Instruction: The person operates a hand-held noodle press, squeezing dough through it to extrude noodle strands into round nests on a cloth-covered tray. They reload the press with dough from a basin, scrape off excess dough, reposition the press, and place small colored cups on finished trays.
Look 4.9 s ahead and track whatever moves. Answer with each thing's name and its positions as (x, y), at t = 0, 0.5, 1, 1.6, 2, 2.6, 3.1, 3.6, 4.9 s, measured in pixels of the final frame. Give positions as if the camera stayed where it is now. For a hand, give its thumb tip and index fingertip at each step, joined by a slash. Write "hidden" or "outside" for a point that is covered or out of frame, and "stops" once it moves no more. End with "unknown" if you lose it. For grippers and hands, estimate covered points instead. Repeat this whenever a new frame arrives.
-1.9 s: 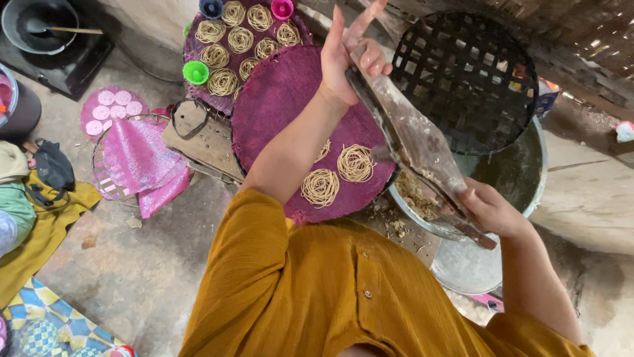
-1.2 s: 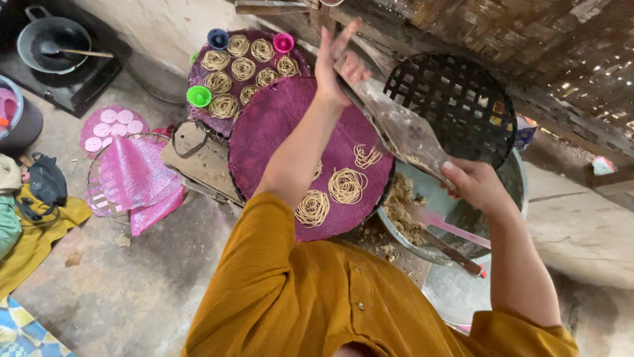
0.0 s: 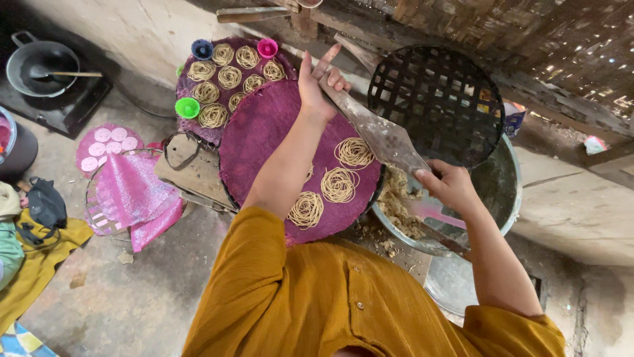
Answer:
wooden press handle with metal barrel: (376, 149) (390, 120) (419, 170) (344, 177) (217, 177) (136, 215) (159, 202) (160, 203) (269, 155)
wooden press handle with white plunger: (390, 141) (411, 108) (436, 188) (540, 190) (335, 147) (236, 155) (263, 157) (270, 163) (370, 166)
wooden dough stick: (446, 241) (446, 241) (446, 241) (446, 241) hidden hidden hidden hidden (435, 208)
small noodle nest: (354, 153) (354, 153) (354, 153) (354, 153) (354, 153) (354, 159) (371, 169) (380, 179) hidden
left hand: (303, 44)/(341, 37) (387, 135)/(398, 87) (402, 172)/(407, 164) (352, 197)/(366, 170) (250, 171)/(239, 147) (157, 207)/(145, 189) (180, 195)/(170, 176) (185, 197)/(175, 177) (318, 164)/(305, 134)
right hand: (418, 173)/(421, 165) (434, 164)/(420, 167) (424, 190)/(437, 173) (627, 205)/outside (370, 160)/(369, 141) (358, 163)/(350, 148) (373, 168)/(371, 158) (387, 185)/(383, 178) (434, 206)/(433, 197)

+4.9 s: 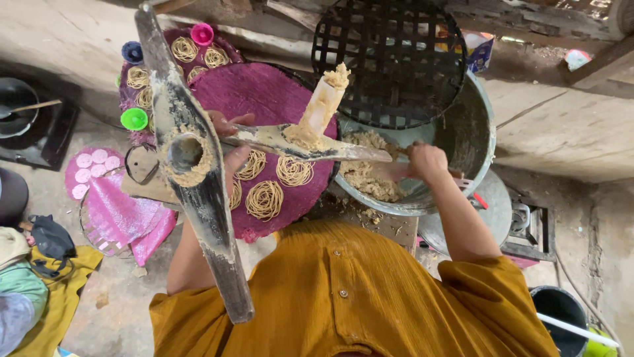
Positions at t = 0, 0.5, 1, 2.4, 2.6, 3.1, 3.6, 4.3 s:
wooden press handle with metal barrel: (188, 155) (174, 167) (189, 175) (369, 144) (351, 118) (376, 146) (340, 117) (362, 116)
wooden press handle with white plunger: (305, 141) (298, 148) (305, 174) (353, 182) (373, 155) (365, 197) (369, 164) (386, 160)
wooden dough stick: (411, 164) (390, 164) (407, 178) (469, 194) (522, 175) (467, 159) (488, 144) (431, 144)
left hand: (250, 151)/(220, 122) (241, 161)/(217, 146) (253, 175)/(234, 153) (369, 149)/(367, 123) (356, 125)/(355, 107) (375, 152)/(373, 130) (344, 116)/(339, 100) (362, 117)/(351, 98)
right hand: (409, 161)/(408, 152) (368, 173)/(380, 165) (409, 183)/(411, 178) (422, 181)/(413, 168) (484, 179)/(494, 160) (438, 160)/(458, 150) (477, 149)/(477, 137) (421, 150)/(433, 141)

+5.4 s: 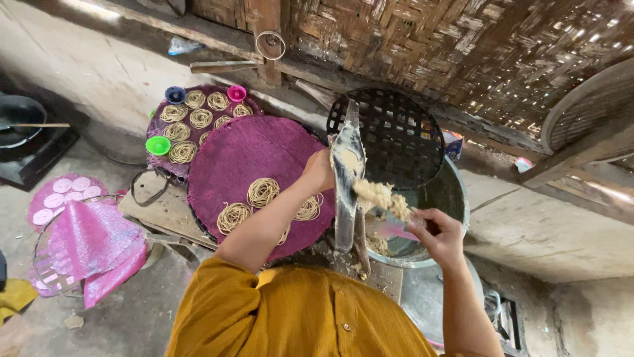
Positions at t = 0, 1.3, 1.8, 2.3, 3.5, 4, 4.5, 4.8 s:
wooden press handle with metal barrel: (348, 164) (279, 130) (317, 176) (328, 181) (331, 159) (333, 159) (327, 157) (341, 174)
wooden press handle with white plunger: (362, 218) (347, 205) (400, 183) (356, 170) (354, 143) (357, 143) (352, 148) (364, 164)
wooden dough stick: (408, 213) (422, 243) stops
left hand: (351, 168)/(345, 155) (305, 160)/(314, 118) (315, 186)/(318, 166) (330, 192)/(327, 175) (266, 72)/(291, 76) (261, 68)/(286, 77) (255, 69)/(278, 78) (281, 89)/(302, 100)
right hand: (412, 222)/(415, 211) (390, 208)/(338, 224) (367, 213)/(419, 161) (343, 220)/(372, 167) (389, 170)/(373, 180) (401, 186)/(390, 195) (392, 192)/(383, 192) (400, 205)/(393, 206)

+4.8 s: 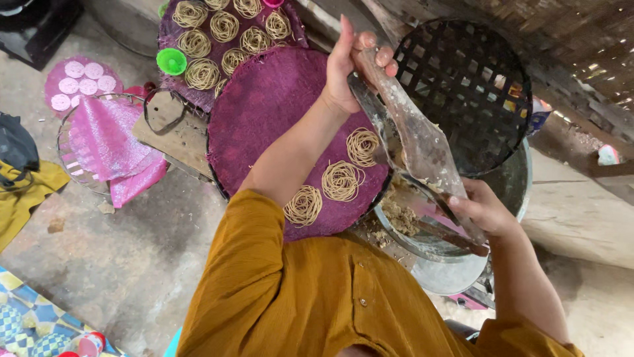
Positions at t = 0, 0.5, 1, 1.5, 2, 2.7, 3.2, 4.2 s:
wooden press handle with metal barrel: (391, 152) (396, 123) (351, 124) (352, 127) (333, 132) (377, 90) (379, 82) (377, 108)
wooden press handle with white plunger: (424, 147) (432, 117) (375, 107) (381, 113) (360, 126) (399, 75) (399, 67) (392, 99)
left hand: (339, 19)/(368, 46) outside outside outside (226, 11)/outside outside outside outside
right hand: (450, 199)/(438, 190) (466, 167)/(436, 166) (416, 140)/(401, 155) (418, 154)/(411, 159) (396, 164)/(389, 164) (441, 105)/(427, 127) (439, 105)/(432, 117) (420, 137)/(423, 123)

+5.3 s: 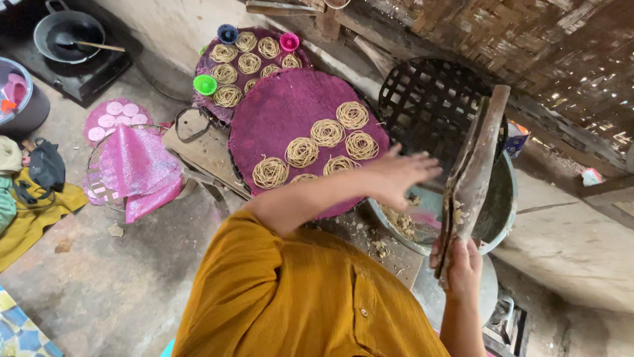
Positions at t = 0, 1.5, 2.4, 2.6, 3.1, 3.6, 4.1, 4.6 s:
wooden press handle with metal barrel: (453, 193) (359, 158) (341, 154) (340, 158) (303, 155) (406, 178) (419, 181) (406, 163)
wooden press handle with white plunger: (474, 183) (459, 192) (435, 177) (433, 177) (386, 182) (417, 212) (392, 201) (419, 198)
wooden dough stick: hidden hidden (409, 231) (406, 230) (423, 231) (459, 211) (543, 194) (565, 189)
left hand: (413, 202)/(446, 163) (396, 185)/(395, 165) (379, 179)/(380, 153) (378, 180)/(377, 154) (339, 165)/(341, 145) (398, 186)/(407, 165) (410, 190)/(419, 165) (400, 165)/(404, 152)
right hand: (460, 241)/(444, 241) (455, 223)/(464, 212) (396, 191)/(385, 179) (389, 195)/(379, 180) (433, 238)/(435, 233) (475, 228)/(457, 222) (511, 204)/(509, 187) (551, 191)/(570, 191)

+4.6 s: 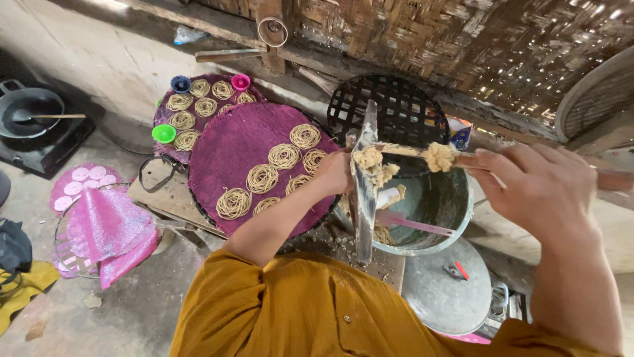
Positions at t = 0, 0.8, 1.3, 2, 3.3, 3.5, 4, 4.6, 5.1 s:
wooden press handle with metal barrel: (364, 171) (381, 175) (357, 158) (372, 163) (283, 120) (282, 118) (338, 172) (194, 151) (233, 204)
wooden press handle with white plunger: (381, 200) (401, 204) (378, 200) (383, 202) (345, 181) (349, 175) (371, 137) (310, 166) (387, 206)
wooden dough stick: (490, 164) (431, 168) (450, 197) (425, 198) (412, 206) (413, 215) (404, 196) (408, 241) hidden
left hand: (358, 174)/(359, 161) (374, 176)/(370, 166) (360, 166)/(353, 155) (364, 167)/(360, 158) (309, 137)/(312, 122) (310, 136)/(313, 121) (306, 135)/(341, 129) (235, 149)/(238, 140) (258, 219)/(266, 165)
right hand: (471, 166)/(485, 163) (433, 174)/(444, 170) (453, 205)/(450, 192) (416, 197)/(425, 187) (406, 210)/(414, 200) (412, 220)/(419, 210) (405, 207)/(415, 200) (437, 215)/(397, 203) (428, 216)/(367, 198)

